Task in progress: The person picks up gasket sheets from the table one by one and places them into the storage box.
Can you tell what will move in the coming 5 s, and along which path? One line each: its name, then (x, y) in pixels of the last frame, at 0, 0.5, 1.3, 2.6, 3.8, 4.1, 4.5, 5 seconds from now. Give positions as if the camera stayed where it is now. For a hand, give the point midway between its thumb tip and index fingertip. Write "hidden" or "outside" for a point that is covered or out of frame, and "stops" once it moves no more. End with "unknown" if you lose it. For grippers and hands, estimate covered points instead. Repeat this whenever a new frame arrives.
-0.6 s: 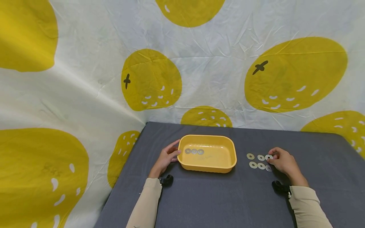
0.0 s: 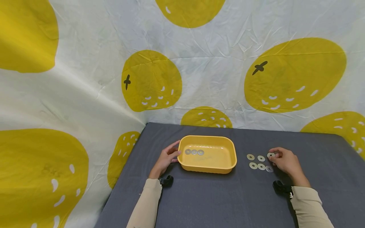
round metal gasket: (271, 155) (270, 151) (263, 145) (239, 145) (208, 144) (207, 145) (207, 150) (208, 152)
right hand: (274, 156) (275, 151) (267, 145) (244, 145) (213, 144) (211, 144) (211, 149) (212, 151)

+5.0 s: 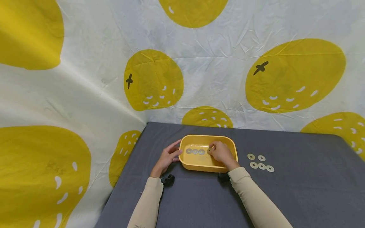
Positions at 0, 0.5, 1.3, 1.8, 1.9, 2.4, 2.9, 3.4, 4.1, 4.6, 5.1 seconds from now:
round metal gasket: (262, 158) (262, 158) (262, 158) (262, 158) (262, 158) (262, 158) (262, 158) (261, 157) (262, 157) (262, 156) (253, 143)
right hand: (213, 150) (213, 151) (222, 141) (259, 150) (265, 151) (270, 156) (267, 157) (268, 158) (269, 159) (267, 156) (258, 144)

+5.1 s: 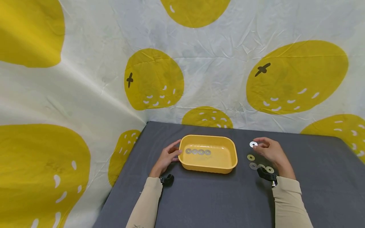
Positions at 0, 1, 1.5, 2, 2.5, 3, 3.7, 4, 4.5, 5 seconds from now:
round metal gasket: (253, 144) (228, 141) (217, 143) (214, 148) (215, 151) stops
right hand: (258, 145) (233, 140) (221, 143) (218, 148) (217, 150) (216, 150) (218, 143) (244, 140) (275, 162) (274, 171)

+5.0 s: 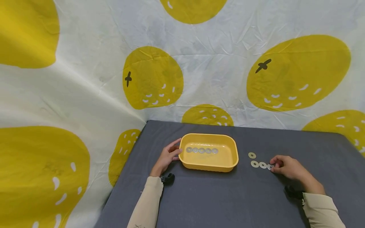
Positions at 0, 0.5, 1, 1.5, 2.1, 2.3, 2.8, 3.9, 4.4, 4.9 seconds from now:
round metal gasket: (271, 167) (271, 167) (272, 168) (273, 168) (274, 160) (273, 157) (267, 153) (244, 154) (232, 152) (226, 145)
right hand: (276, 168) (277, 169) (277, 170) (276, 169) (278, 160) (276, 158) (271, 155) (249, 155) (236, 153) (230, 147)

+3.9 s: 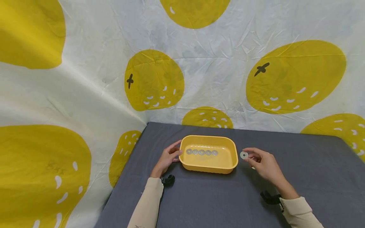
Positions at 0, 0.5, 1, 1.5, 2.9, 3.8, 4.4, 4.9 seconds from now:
round metal gasket: (244, 155) (232, 153) (226, 147) (220, 148) (221, 153) stops
right hand: (248, 156) (235, 154) (229, 148) (225, 148) (227, 153) (236, 144) (260, 149) (257, 156)

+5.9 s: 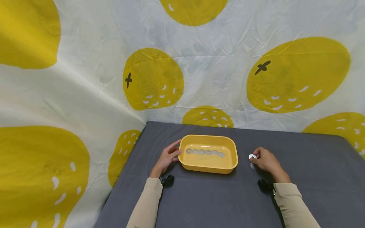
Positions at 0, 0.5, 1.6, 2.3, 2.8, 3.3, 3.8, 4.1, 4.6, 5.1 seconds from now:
round metal gasket: (252, 157) (251, 156) (243, 145) (226, 147) (207, 148) (197, 150) (198, 156) stops
right hand: (258, 158) (255, 156) (249, 145) (231, 148) (212, 149) (201, 151) (202, 155) (202, 156) (203, 154) (220, 138)

